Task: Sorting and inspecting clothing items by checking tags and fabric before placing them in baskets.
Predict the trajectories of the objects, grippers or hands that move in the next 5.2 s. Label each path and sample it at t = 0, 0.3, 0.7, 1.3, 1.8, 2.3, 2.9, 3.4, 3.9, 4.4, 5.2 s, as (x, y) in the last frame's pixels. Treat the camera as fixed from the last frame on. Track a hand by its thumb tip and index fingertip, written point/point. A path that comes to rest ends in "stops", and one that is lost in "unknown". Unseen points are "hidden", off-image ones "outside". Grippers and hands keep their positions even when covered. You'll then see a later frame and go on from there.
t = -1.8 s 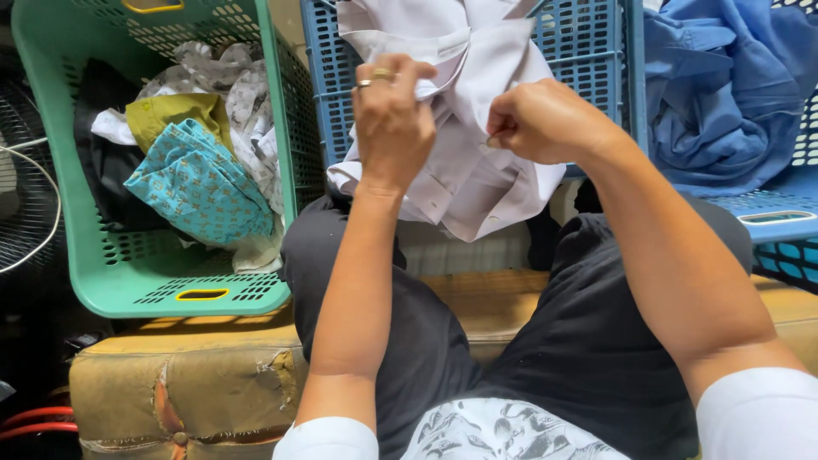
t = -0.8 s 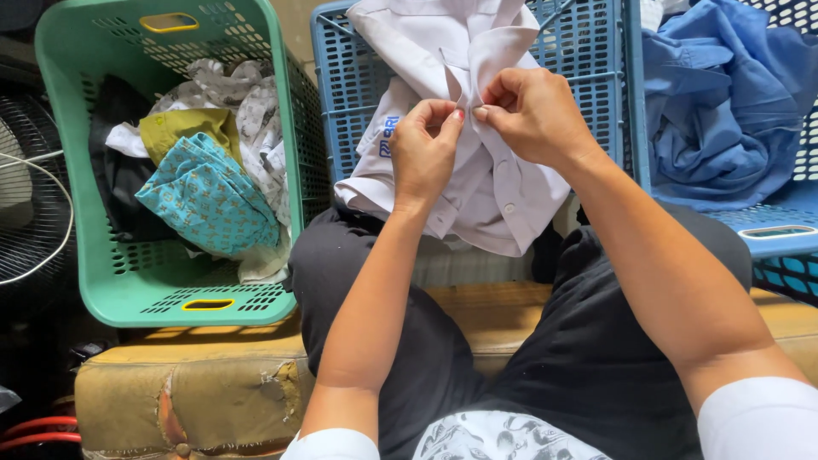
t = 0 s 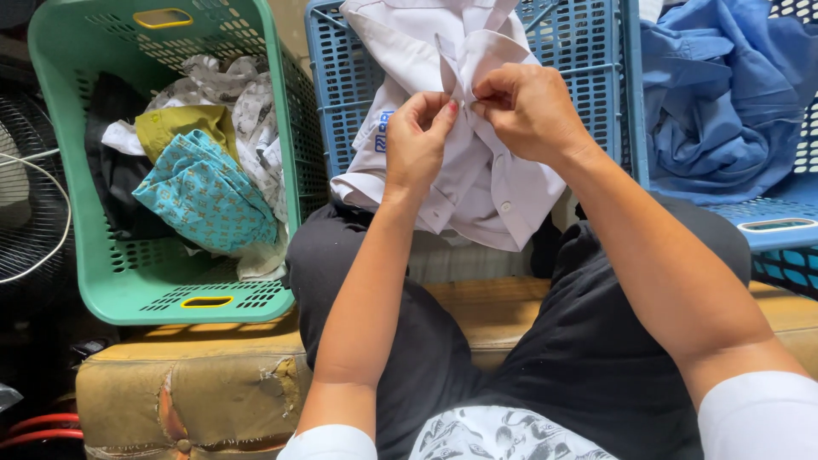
pale lavender button-up shirt: (456, 123) (457, 121) (457, 123) (454, 124) (450, 124) (495, 102) (451, 102) (461, 100) (461, 106) (468, 105) (460, 106)
left hand: (455, 103)/(456, 106) (451, 101)/(450, 102) (456, 96)/(453, 96) (449, 98)/(452, 96) (445, 99)/(439, 104) (422, 137)/(378, 158) (265, 76)/(215, 57) (375, 146)/(372, 136) (409, 133)/(398, 127) (441, 139)/(412, 61) (401, 133)/(391, 121)
right hand: (479, 108)/(474, 106) (478, 109)/(474, 108) (480, 109)/(473, 109) (477, 109)/(470, 108) (469, 114)/(463, 111) outside (484, 155)/(530, 125) (565, 96)/(556, 90) (546, 50)/(554, 31) (490, 124)/(476, 60) (483, 136)/(479, 134)

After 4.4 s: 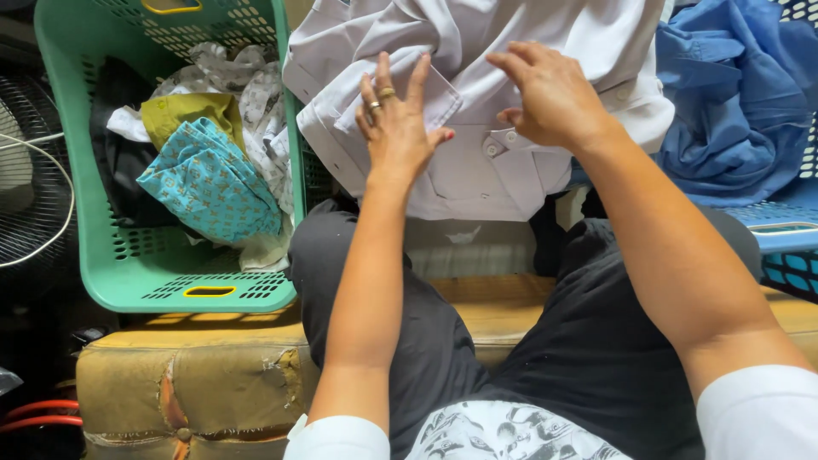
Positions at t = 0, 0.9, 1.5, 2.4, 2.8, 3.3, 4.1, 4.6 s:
left hand: (451, 134)/(425, 53) (410, 127)/(401, 115) (437, 93)/(438, 88) (475, 104)/(470, 79) (462, 105)/(457, 98) (461, 88)/(438, 94) (504, 118)/(493, 108) (446, 77)/(446, 76)
right hand: (502, 120)/(490, 54) (494, 132)/(490, 130) (560, 78)/(566, 67) (514, 79)/(503, 55) (521, 92)/(500, 33) (512, 45)/(535, 60) (529, 30)/(539, 40) (532, 40)/(538, 53)

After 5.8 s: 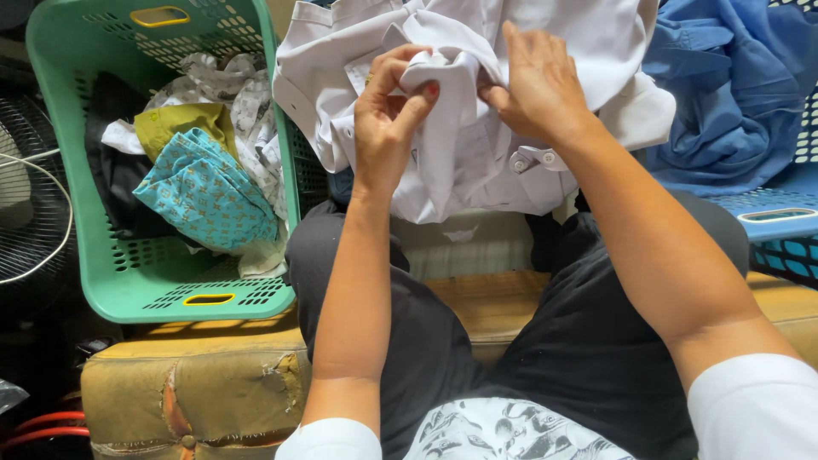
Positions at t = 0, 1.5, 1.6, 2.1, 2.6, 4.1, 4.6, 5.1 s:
pale lavender button-up shirt: (470, 105) (474, 102) (473, 102) (472, 101) (466, 104) (466, 89) (462, 94) (460, 92)
left hand: (435, 88)/(429, 90) (459, 145)/(461, 149) (387, 105)/(399, 112) (418, 91)/(389, 149) (253, 72)/(211, 28) (421, 82)/(373, 65) (360, 31)/(354, 46) (385, 68)/(380, 98)
right hand: (484, 92)/(509, 25) (542, 23)/(521, 15) (543, 22)/(530, 14) (513, 48)/(507, 37) (496, 61)/(513, 34) (525, 109)/(548, 49) (540, 95)/(531, 64) (464, 92)/(421, 75)

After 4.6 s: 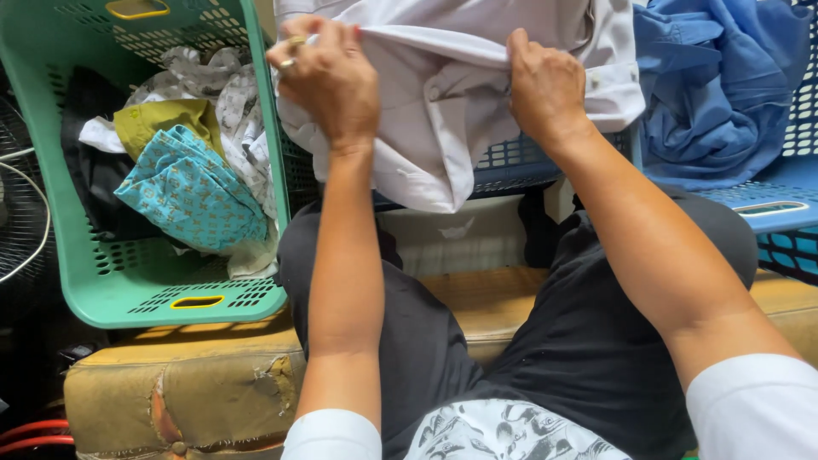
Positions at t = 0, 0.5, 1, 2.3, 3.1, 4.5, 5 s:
left hand: (349, 25)/(343, 41) (375, 63)/(371, 95) (264, 68)/(265, 78) (439, 120)/(426, 120) (420, 105)/(448, 74) (454, 102)/(471, 91) (399, 61)/(401, 64)
right hand: (533, 91)/(524, 59) (457, 89)/(412, 71) (575, 175)/(597, 166) (561, 108)/(578, 89) (562, 128)/(567, 113) (516, 67)/(509, 85) (513, 55)/(507, 41)

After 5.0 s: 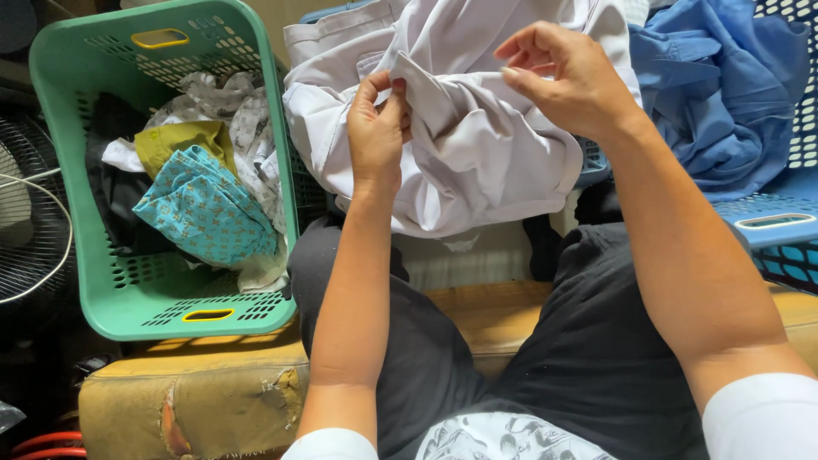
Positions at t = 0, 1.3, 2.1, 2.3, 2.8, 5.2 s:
pale lavender button-up shirt: (454, 112) (459, 112) (458, 112) (462, 114) (470, 107) (749, 90)
left hand: (400, 79)/(401, 82) (440, 99)/(438, 80) (381, 70)/(384, 64) (370, 102)/(354, 78) (425, 158)/(369, 117) (276, 212)/(248, 186)
right hand: (507, 73)/(502, 59) (523, 103)/(517, 99) (505, 112)/(511, 102) (525, 58)/(533, 62) (594, 15)/(607, 8) outside

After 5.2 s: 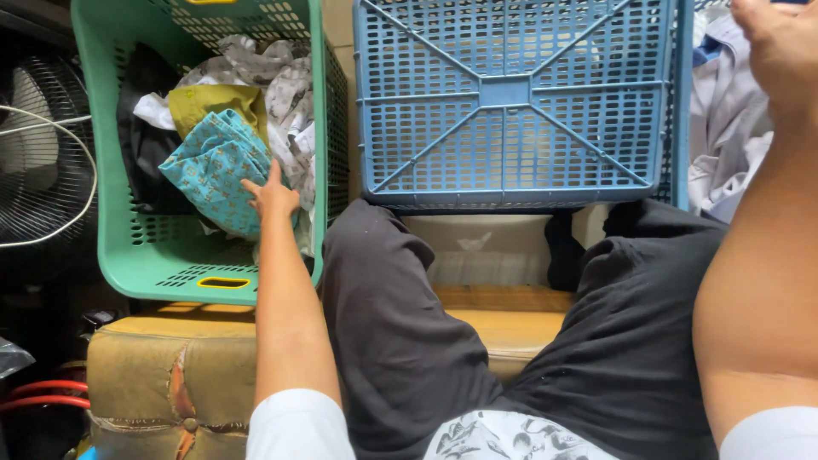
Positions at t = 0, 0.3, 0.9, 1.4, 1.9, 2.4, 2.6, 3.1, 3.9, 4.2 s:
turquoise patterned underwear: (220, 170) (216, 177) (224, 194) (215, 176) (259, 139) (644, 95) (696, 108) (679, 108) (561, 104) (553, 103)
left hand: (295, 189)/(270, 159) (281, 179)/(256, 171) (283, 199)/(257, 186) (285, 178)/(252, 158) (248, 136)/(242, 125) (495, 70)/(518, 58) (488, 76)/(532, 64) (507, 117)/(503, 86) (481, 109)/(464, 93) (490, 99)/(471, 89)
right hand: outside (680, 17)/outside (653, 63)/(658, 35) (616, 72)/(612, 51) (613, 73)/(609, 54) (590, 65)/(589, 24) (659, 32)/(648, 39) (648, 16)/(614, 29) (551, 108)/(556, 93) (561, 106)/(566, 84)

